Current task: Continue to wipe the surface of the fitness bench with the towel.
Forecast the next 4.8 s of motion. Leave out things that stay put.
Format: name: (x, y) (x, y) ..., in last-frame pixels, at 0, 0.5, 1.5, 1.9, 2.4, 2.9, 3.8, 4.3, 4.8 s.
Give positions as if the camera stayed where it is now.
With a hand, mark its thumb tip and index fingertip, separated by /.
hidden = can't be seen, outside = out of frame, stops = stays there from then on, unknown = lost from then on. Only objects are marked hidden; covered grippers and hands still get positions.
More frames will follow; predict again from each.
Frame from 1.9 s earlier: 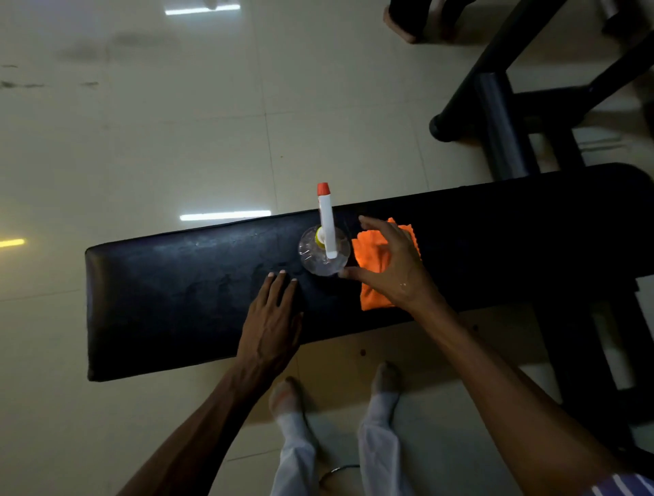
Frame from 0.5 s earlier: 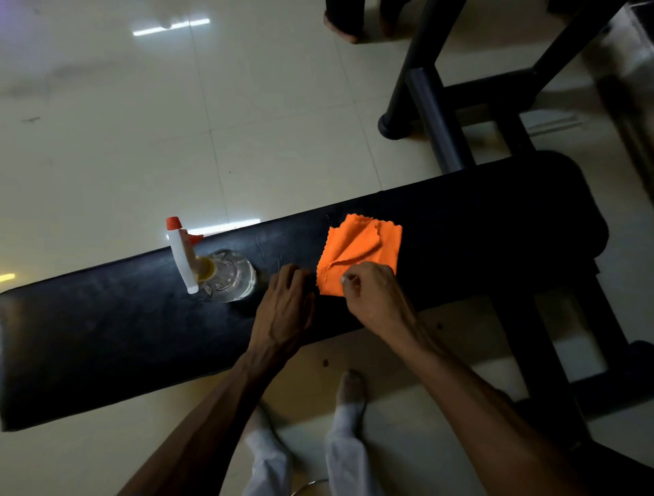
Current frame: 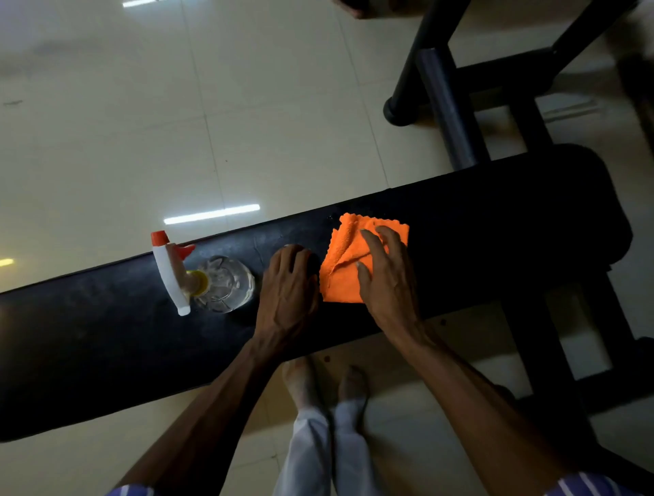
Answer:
orange towel: (362, 256) (361, 256) (374, 227) (370, 229) (407, 215) (456, 188) (503, 177) (532, 175) (559, 180)
left hand: (313, 275)/(311, 263) (304, 266)/(302, 260) (308, 265)/(294, 232) (309, 264)/(296, 230) (340, 247)/(331, 215) (393, 227)/(386, 196) (464, 205)/(459, 175) (484, 203)/(478, 175) (506, 202)/(502, 173)
right hand: (359, 265)/(368, 234) (352, 238)/(347, 232) (350, 236)/(346, 200) (355, 237)/(353, 201) (394, 217)/(388, 188) (440, 182)/(442, 159) (497, 171)/(497, 147) (526, 173)/(529, 145) (556, 180)/(563, 151)

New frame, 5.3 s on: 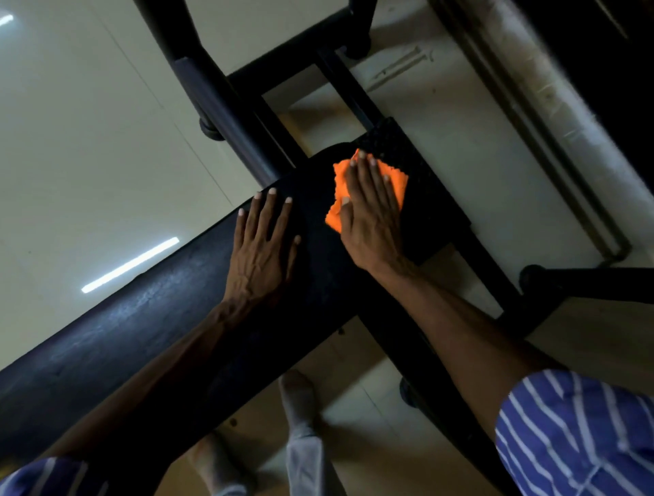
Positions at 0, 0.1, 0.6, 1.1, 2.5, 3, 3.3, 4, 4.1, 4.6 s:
orange towel: (366, 193) (370, 209) (380, 226) (390, 239) (366, 247) (336, 268) (313, 312) (265, 340) (260, 351) (234, 364)
left hand: (293, 234)/(283, 198) (294, 235)/(282, 198) (302, 243)/(295, 203) (323, 246)/(326, 207) (262, 274)/(258, 235) (228, 297)/(219, 257) (227, 303)/(217, 264) (155, 363)/(136, 324) (149, 374)/(129, 333) (168, 437)/(125, 383)
right hand: (350, 197)/(357, 161) (355, 214)/(364, 178) (367, 225)/(379, 190) (380, 233)/(397, 203) (352, 244)/(362, 209) (319, 263)/(322, 226) (294, 315)/(287, 277) (235, 349)/(231, 310) (237, 362)/(221, 326) (213, 369)/(194, 333)

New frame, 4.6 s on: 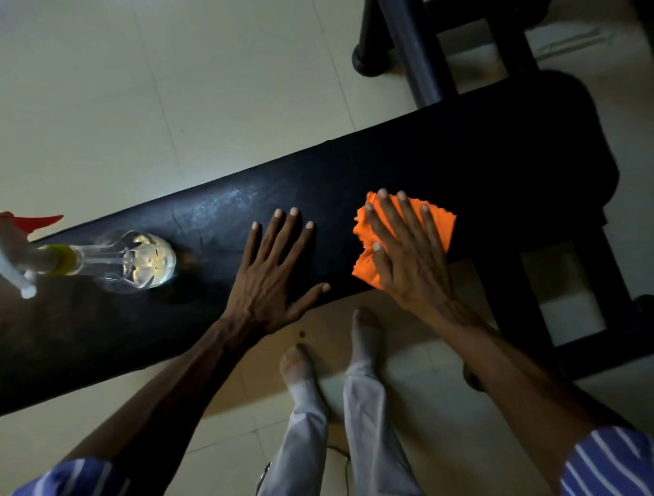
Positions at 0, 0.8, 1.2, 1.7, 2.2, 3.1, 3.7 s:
orange towel: (402, 237) (355, 261) (324, 267) (297, 277) (283, 286) (287, 273) (210, 334)
left hand: (323, 282)/(305, 223) (273, 268)/(258, 225) (254, 264)/(242, 225) (243, 265)/(234, 228) (225, 275)/(219, 239) (272, 276)/(238, 245) (204, 333)/(193, 336)
right hand: (381, 237)/(375, 199) (337, 266)/(329, 228) (302, 271)/(298, 233) (274, 285)/(275, 246) (259, 299)/(250, 260) (325, 258)/(331, 218) (245, 258)/(256, 221)

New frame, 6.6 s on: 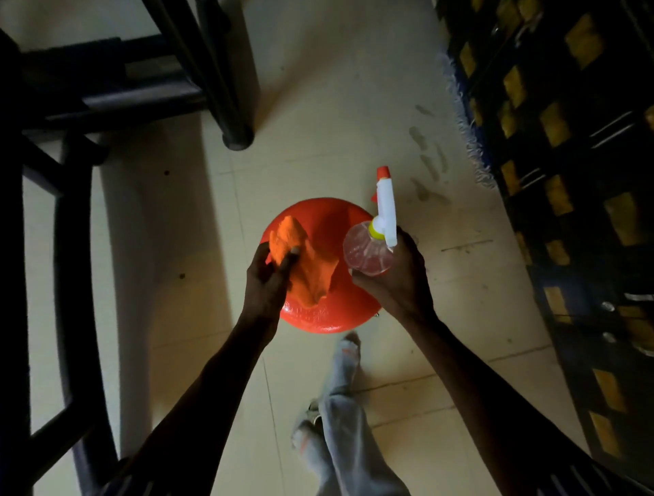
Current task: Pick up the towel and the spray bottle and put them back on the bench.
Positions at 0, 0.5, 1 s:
orange towel: (301, 262) (300, 278) (299, 285)
clear spray bottle with white and red trigger: (373, 238) (367, 245) (360, 252)
left hand: (297, 251)/(294, 245) (283, 283)/(263, 282) (281, 297)/(258, 284)

